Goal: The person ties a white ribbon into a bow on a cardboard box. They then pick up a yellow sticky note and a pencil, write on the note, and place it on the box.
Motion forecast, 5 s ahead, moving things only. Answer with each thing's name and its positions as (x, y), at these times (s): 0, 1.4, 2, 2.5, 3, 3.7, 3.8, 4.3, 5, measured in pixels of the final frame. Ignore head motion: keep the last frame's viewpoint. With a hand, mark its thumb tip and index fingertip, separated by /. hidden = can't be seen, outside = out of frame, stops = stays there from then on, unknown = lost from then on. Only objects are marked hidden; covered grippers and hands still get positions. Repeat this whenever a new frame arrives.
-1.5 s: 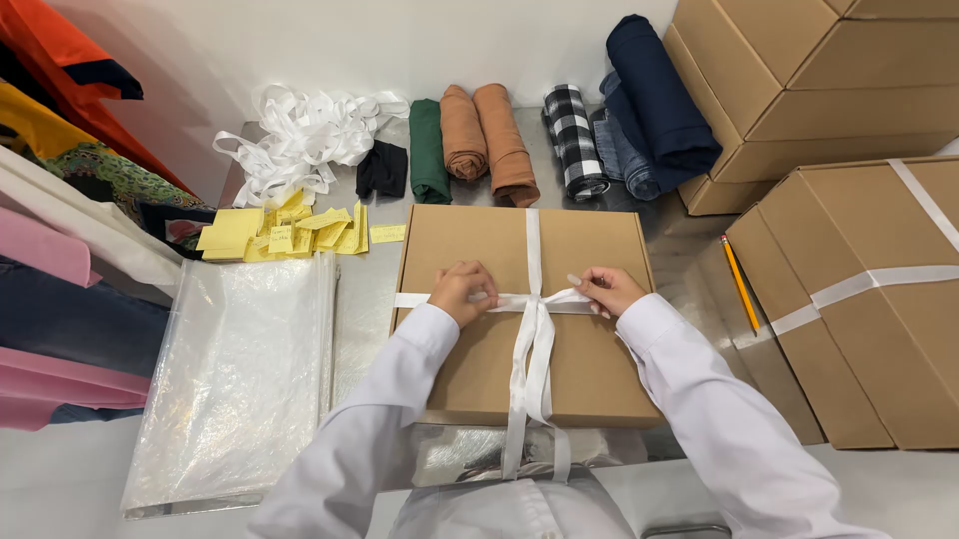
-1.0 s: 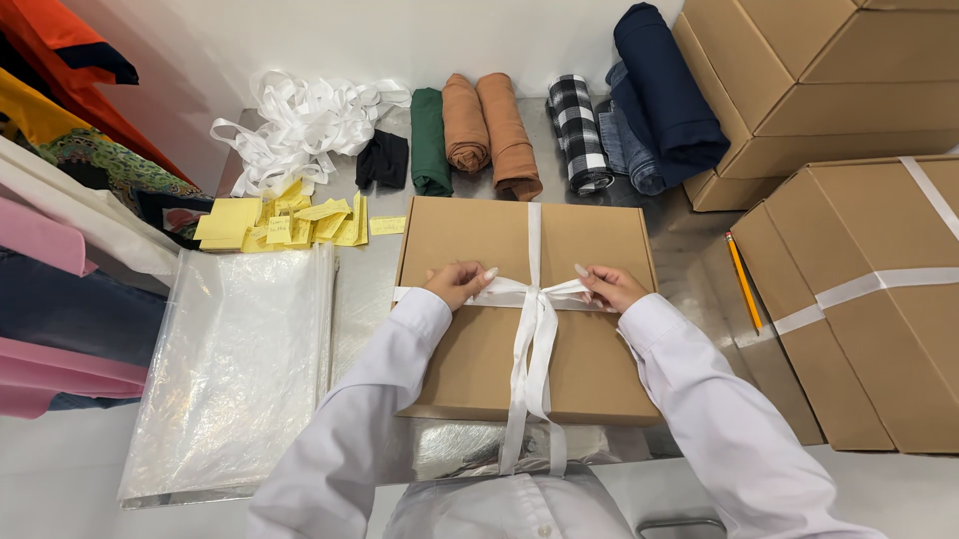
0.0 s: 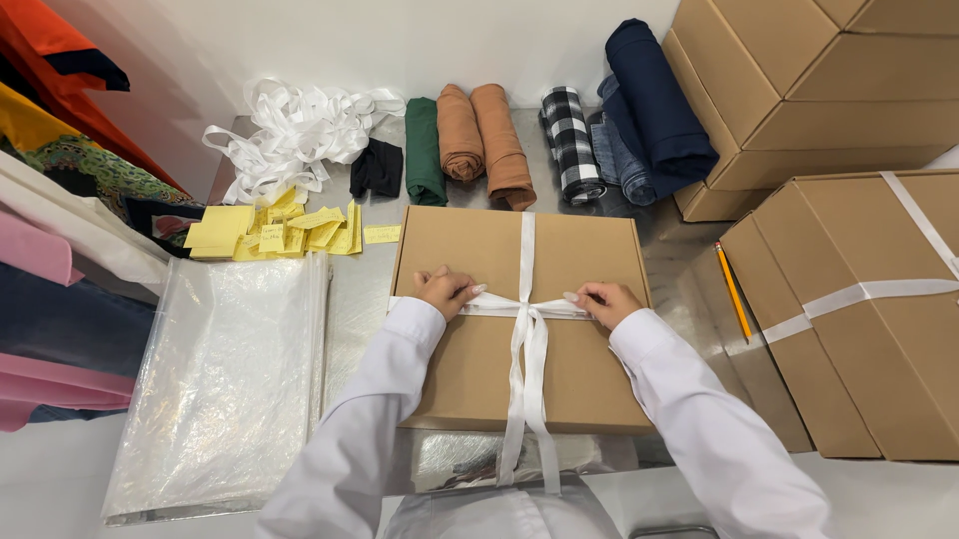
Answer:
left hand: (481, 288)/(474, 297) (519, 362)/(512, 360) (502, 349)/(502, 345) (515, 311)/(513, 306) (500, 233)/(503, 236) (475, 252)/(473, 257) (465, 255)/(463, 260) (485, 276)/(480, 290) (504, 258)/(504, 266)
right hand: (571, 295)/(574, 303) (533, 368)/(542, 359) (573, 346)/(577, 344) (578, 271)/(588, 248) (572, 225)/(574, 213) (551, 242)/(549, 234) (554, 248)/(553, 236) (542, 288)/(560, 313) (540, 251)/(536, 263)

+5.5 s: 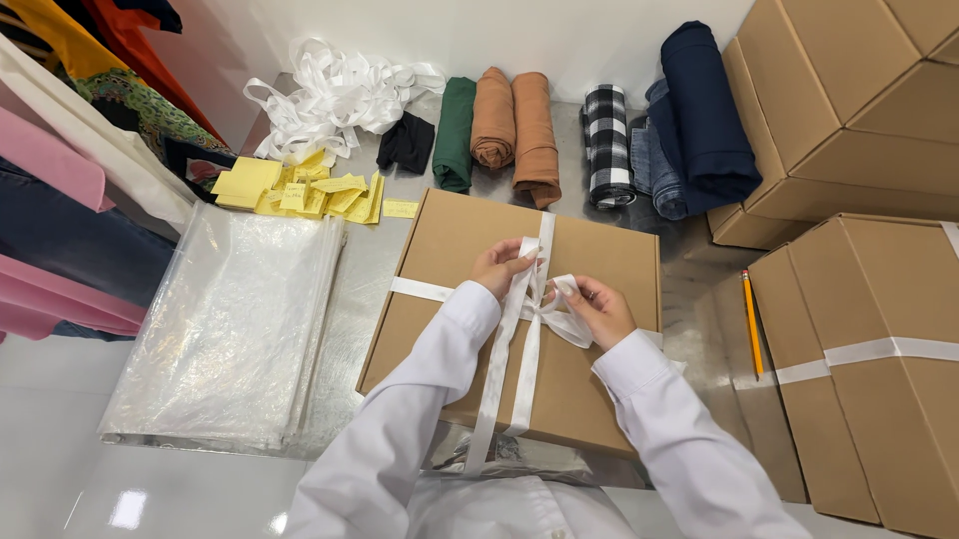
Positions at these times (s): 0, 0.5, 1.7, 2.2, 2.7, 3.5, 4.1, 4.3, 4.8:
white ribbon: (536, 302) (538, 303) (540, 303) (547, 295) (553, 291) stops
left hand: (542, 256)/(533, 239) (540, 254)/(536, 243) (538, 234)/(535, 238) (551, 231)/(550, 232) (568, 255)/(560, 241) (569, 269)/(561, 253) (557, 277)/(560, 264) (558, 276)/(562, 263) (565, 264)/(564, 256)
right hand: (557, 289)/(551, 280) (556, 292)/(555, 281) (568, 259)/(562, 259) (562, 275)/(568, 259) (567, 269)/(576, 263) (566, 276)/(572, 251) (578, 282)/(572, 260) (588, 290)/(571, 284) (578, 277)/(600, 258)

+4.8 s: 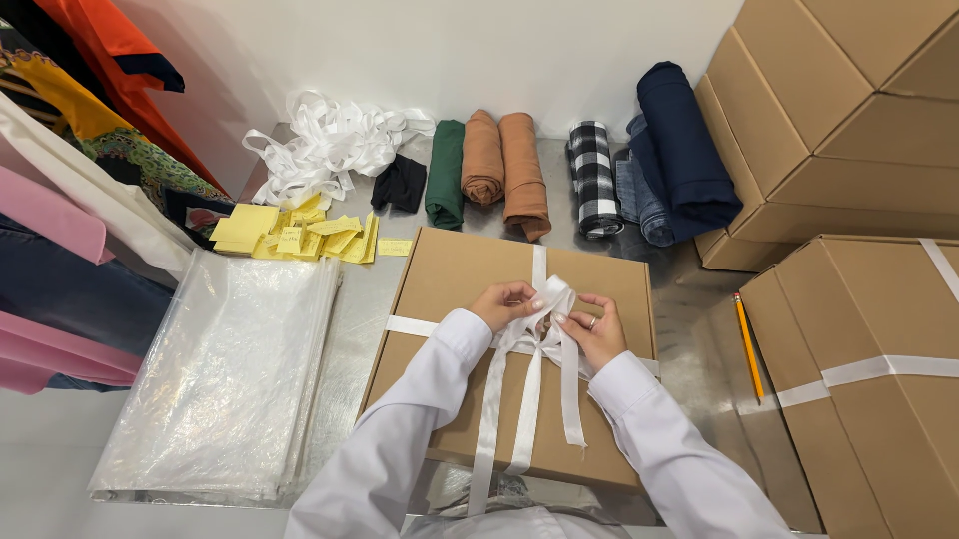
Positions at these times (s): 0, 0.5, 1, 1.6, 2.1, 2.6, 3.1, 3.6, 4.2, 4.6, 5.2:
left hand: (544, 306)/(543, 298) (545, 298)/(541, 303) (547, 300)/(543, 302) (537, 283)/(531, 287) (545, 272)/(538, 278) (558, 316)/(558, 302) (557, 323)/(557, 304) (556, 327)/(555, 294) (550, 322)/(550, 291) (544, 324)/(549, 312) (552, 320)/(553, 308)
right hand: (559, 318)/(581, 297) (562, 309)/(566, 307) (554, 314)/(571, 305) (556, 315)/(552, 302) (569, 314)/(565, 301) (558, 326)/(560, 307) (554, 328)/(569, 308) (549, 336)/(565, 310) (556, 329)/(565, 312) (564, 329)/(563, 312) (577, 331)/(558, 329)

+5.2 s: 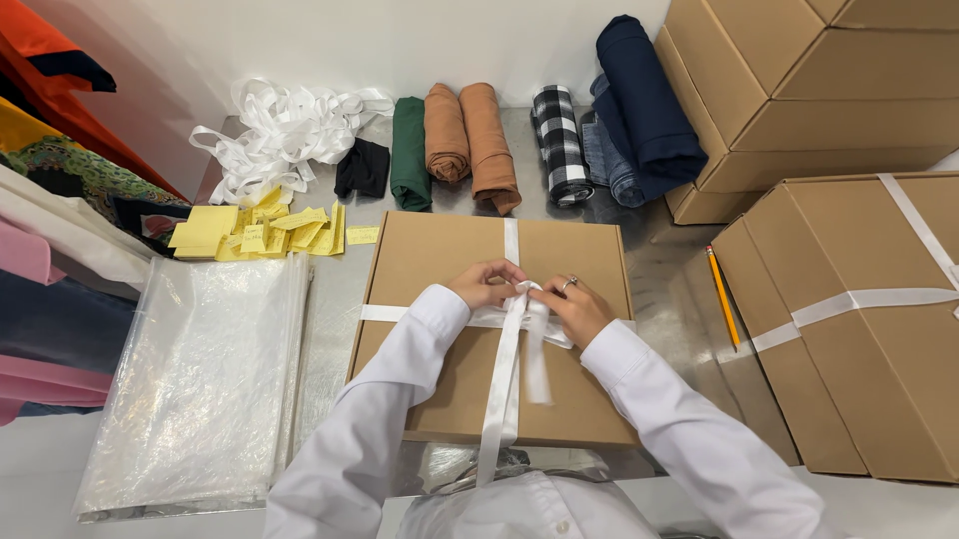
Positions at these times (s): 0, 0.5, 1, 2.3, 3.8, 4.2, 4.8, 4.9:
left hand: (525, 290)/(526, 278) (516, 298)/(527, 277) (495, 294)/(497, 283) (455, 260)/(455, 260) (477, 301)/(464, 299) (458, 276)/(461, 264) (520, 330)/(518, 318) (500, 333)/(497, 324)
right hand: (551, 299)/(532, 298) (544, 303)/(526, 294) (539, 320)/(534, 314) (548, 340)/(558, 351) (554, 330)/(556, 320) (564, 300)/(565, 288) stops

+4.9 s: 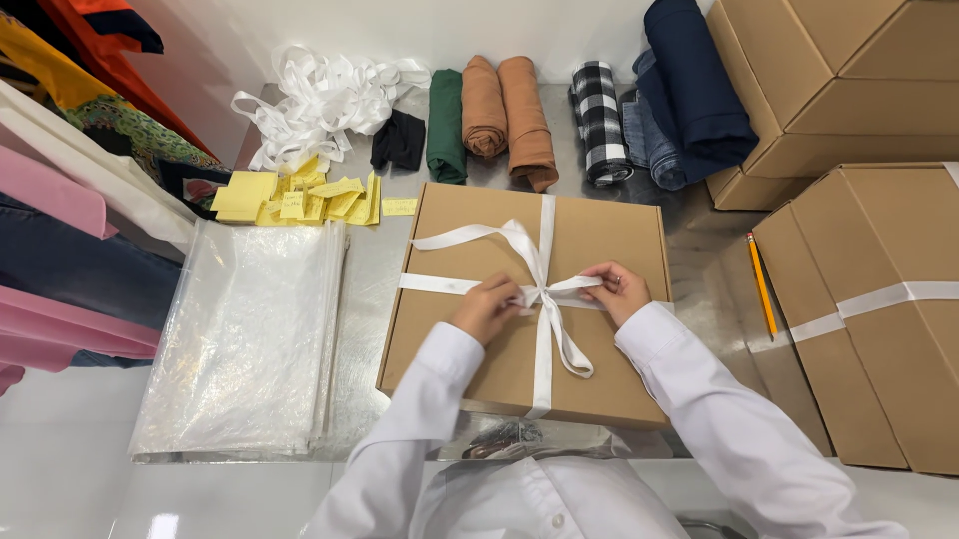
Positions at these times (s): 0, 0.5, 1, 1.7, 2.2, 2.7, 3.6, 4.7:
left hand: (521, 310)/(519, 301) (506, 341)/(501, 330) (500, 362)/(499, 355) (496, 291)/(495, 284) (530, 260)/(508, 269) (502, 236)/(496, 241) (529, 311)/(516, 301) (533, 290)/(524, 277)
right hand: (582, 285)/(583, 273) (584, 283)/(585, 270) (586, 285)/(586, 266) (569, 291)/(572, 281) (538, 302)/(540, 284) (528, 298)/(534, 285) (550, 260)/(554, 252) (538, 255)/(541, 246)

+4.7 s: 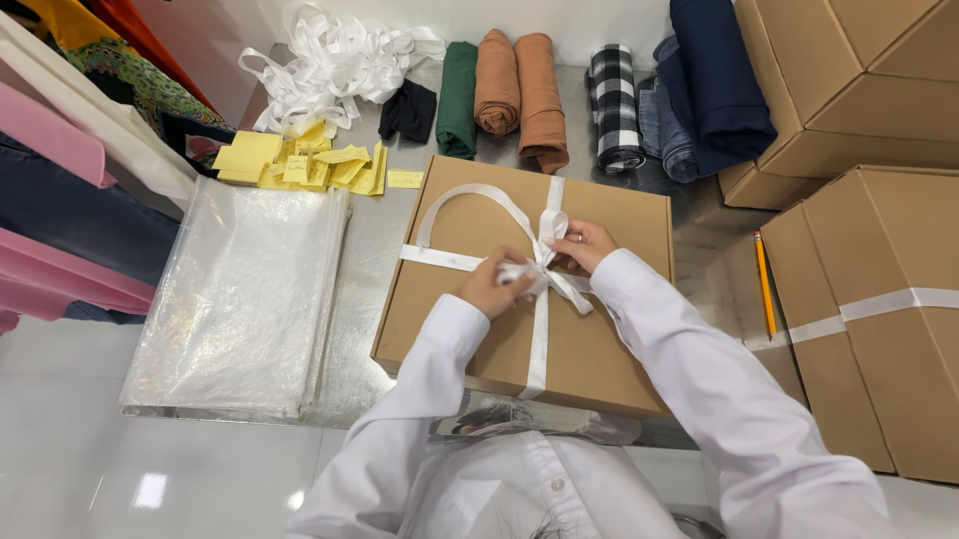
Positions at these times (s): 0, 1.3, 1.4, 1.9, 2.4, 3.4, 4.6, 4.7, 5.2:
left hand: (538, 278)/(529, 264) (555, 272)/(524, 286) (559, 295)/(526, 283) (538, 286)/(532, 289) (535, 291)/(531, 293) (501, 277)/(503, 269) (489, 287)/(483, 271) (480, 279)/(477, 266) (482, 291)/(476, 276)
right hand: (545, 243)/(548, 235) (539, 248)/(543, 233) (542, 247)/(546, 234) (545, 245)/(550, 231) (546, 238)/(552, 227) (587, 275)/(590, 269) (595, 265)/(595, 263) (598, 263)/(599, 260) (605, 263)/(607, 266)

